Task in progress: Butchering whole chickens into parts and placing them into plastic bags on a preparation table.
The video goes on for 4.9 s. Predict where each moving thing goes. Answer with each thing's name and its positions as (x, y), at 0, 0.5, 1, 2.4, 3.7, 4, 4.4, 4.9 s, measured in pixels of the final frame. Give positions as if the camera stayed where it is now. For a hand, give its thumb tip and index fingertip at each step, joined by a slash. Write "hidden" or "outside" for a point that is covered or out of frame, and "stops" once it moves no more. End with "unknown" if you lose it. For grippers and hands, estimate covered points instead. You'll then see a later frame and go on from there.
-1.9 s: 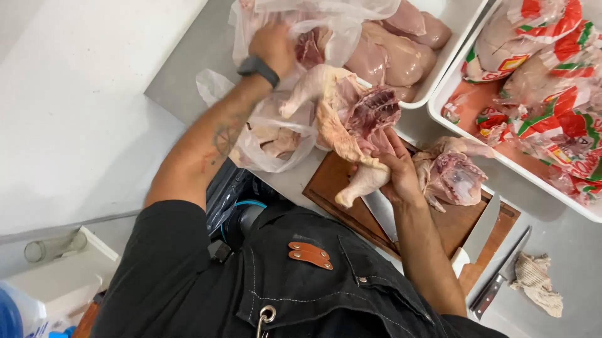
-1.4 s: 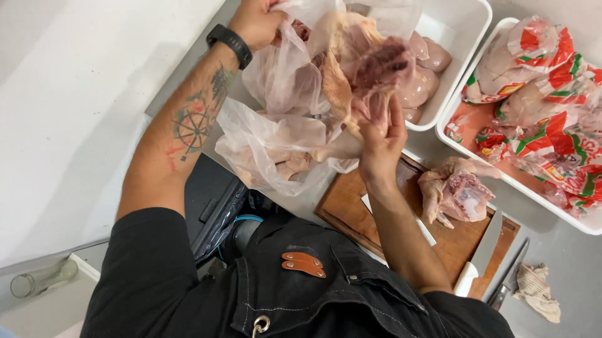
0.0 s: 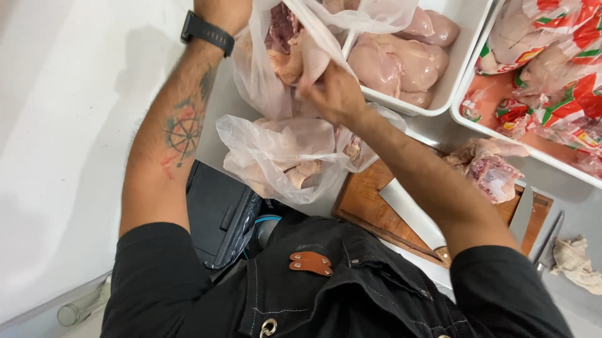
chicken back half with legs: (287, 45) (277, 10) (291, 15) hidden hidden hidden hidden hidden
large clear plastic bag of chicken parts: (280, 66) (276, 48) (291, 51) (298, 93) stops
chicken breast half with wings: (489, 171) (489, 171) (489, 171) (489, 171) (532, 193) (473, 205) (468, 202) (476, 217)
cleaver with wooden handle: (416, 218) (416, 218) (416, 218) (445, 228) outside outside stops
right hand: (297, 83)/(319, 91) (310, 48)/(328, 59) (355, 39)/(367, 36) (454, 274)/(465, 253) outside outside (512, 219)/(513, 216) (519, 219)/(509, 236)

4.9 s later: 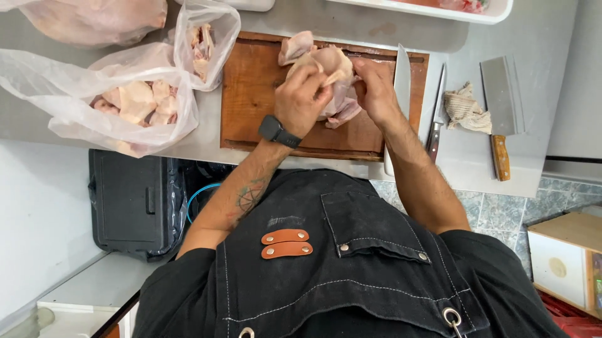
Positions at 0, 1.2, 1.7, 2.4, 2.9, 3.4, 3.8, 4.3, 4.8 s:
chicken breast half with wings: (327, 80) (320, 84) (310, 86) (321, 81) (330, 68) (325, 72) (327, 77) stops
left hand: (322, 81)/(323, 80) (283, 97)/(284, 101) (281, 61)/(278, 67) (256, 89)/(252, 82) (311, 99)/(309, 90) (308, 110)/(310, 110) (318, 106)/(318, 94) (320, 102)/(314, 104) (294, 120)/(303, 105)
right hand: (354, 61)/(354, 84) (335, 54)/(345, 80) (318, 73)/(327, 74) (355, 70)/(363, 53) (335, 76)/(363, 78) (326, 78)/(359, 74) (324, 77)/(358, 78) (322, 78)/(358, 78) (330, 88)/(361, 60)

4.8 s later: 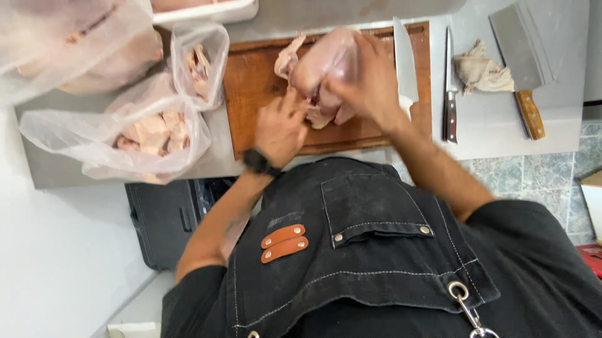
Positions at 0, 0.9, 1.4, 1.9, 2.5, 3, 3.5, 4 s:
chicken breast half with wings: (325, 70) (342, 65) (342, 65) (330, 67) (324, 55) (325, 64) stops
striped beige cloth: (482, 69) (524, 54) (504, 91) (487, 64) (481, 76) stops
thin boning knife with dark handle: (451, 86) (451, 86) (451, 86) (451, 86) (452, 88) (411, 118) (357, 115) (366, 120)
left hand: (298, 121)/(304, 105) (486, 81)/(482, 48) (503, 96)/(498, 92) (337, 95)/(336, 92) (320, 72)/(302, 41) (312, 81)/(304, 48) stops
right hand: (328, 83)/(354, 47) (532, 71)/(528, 65) (504, 101)/(513, 91) (473, 97)/(479, 79) (445, 123)/(454, 101) (413, 134)/(414, 109) (374, 139)/(366, 111) (401, 148)/(376, 118)

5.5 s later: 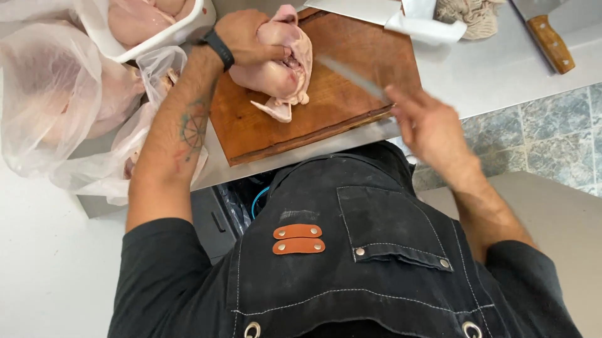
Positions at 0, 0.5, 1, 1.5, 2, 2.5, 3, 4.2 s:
large clear plastic bag of chicken parts: (64, 94) (64, 94) (64, 94) (64, 94) (64, 94) (64, 94) (64, 94) (8, 120)
chicken breast half with wings: (277, 68) (275, 72) (278, 69) (311, 79) (298, 60) (303, 57) (298, 61) (307, 68)
thin boning knife with dark handle: (374, 91) (328, 93) (327, 91) (362, 55) (361, 38) stops
left hand: (287, 55)/(263, 42) (281, 43)/(269, 52) (282, 46)/(271, 55) (321, 87)/(322, 45) (296, 91)/(277, 56) (300, 89)/(280, 58) (296, 87)/(278, 64) outside
right hand: (392, 111)/(387, 91) (347, 116)/(340, 95) (345, 110)/(337, 91) (378, 74)/(376, 60) (309, 89)/(297, 51) (317, 85)/(302, 49) (290, 76)/(302, 46) (3, 75)/(47, 65)

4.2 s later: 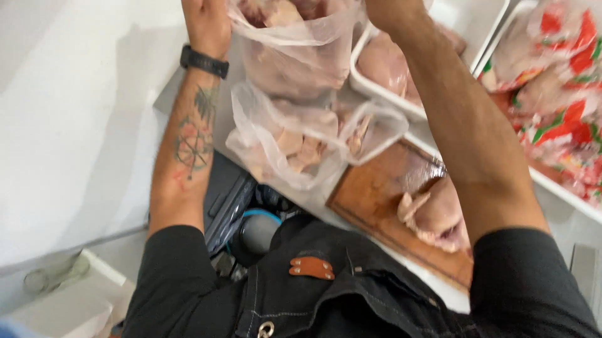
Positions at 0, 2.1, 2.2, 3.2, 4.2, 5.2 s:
large clear plastic bag of chicken parts: (293, 45) (320, 85) (320, 85) (320, 85) hidden hidden
chicken breast half with wings: (437, 211) (437, 211) (437, 211) (448, 213) (445, 214) (453, 215)
thin boning knife with dark handle: (510, 245) (510, 245) (510, 245) (522, 250) (490, 227) (486, 228)
left hand: outside (325, 65)/(317, 44) (369, 125)/(358, 107) (456, 214)/(454, 208) (432, 203)/(433, 200) (421, 181)/(421, 183)

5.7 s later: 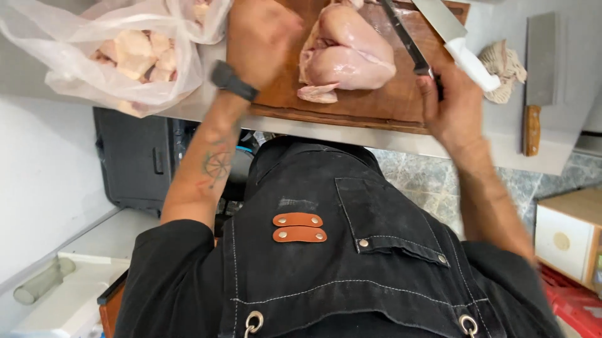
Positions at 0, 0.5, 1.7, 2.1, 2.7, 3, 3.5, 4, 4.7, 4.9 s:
thin boning knife with dark handle: (416, 56) (390, 50) (389, 48) (385, 49) (390, 54) (396, 79) (353, 105) (353, 107) (364, 105) (369, 103)
left hand: (308, 30)/(305, 29) (327, 57)/(325, 46) (345, 63)/(334, 40) (345, 63)/(330, 45) (348, 61)/(331, 45) (348, 65)/(329, 48) (332, 70)/(320, 52) (334, 70)/(324, 53) (341, 66)/(306, 62) (331, 59)/(312, 52)
right hand: (423, 76)/(425, 67) (440, 50)/(414, 49) (451, 58)/(410, 40) (422, 56)/(414, 57) (424, 57)/(414, 61) (428, 115)/(413, 93) (370, 140)/(369, 119) (363, 138)/(364, 116) (371, 133)/(368, 113) (380, 134)/(376, 113)

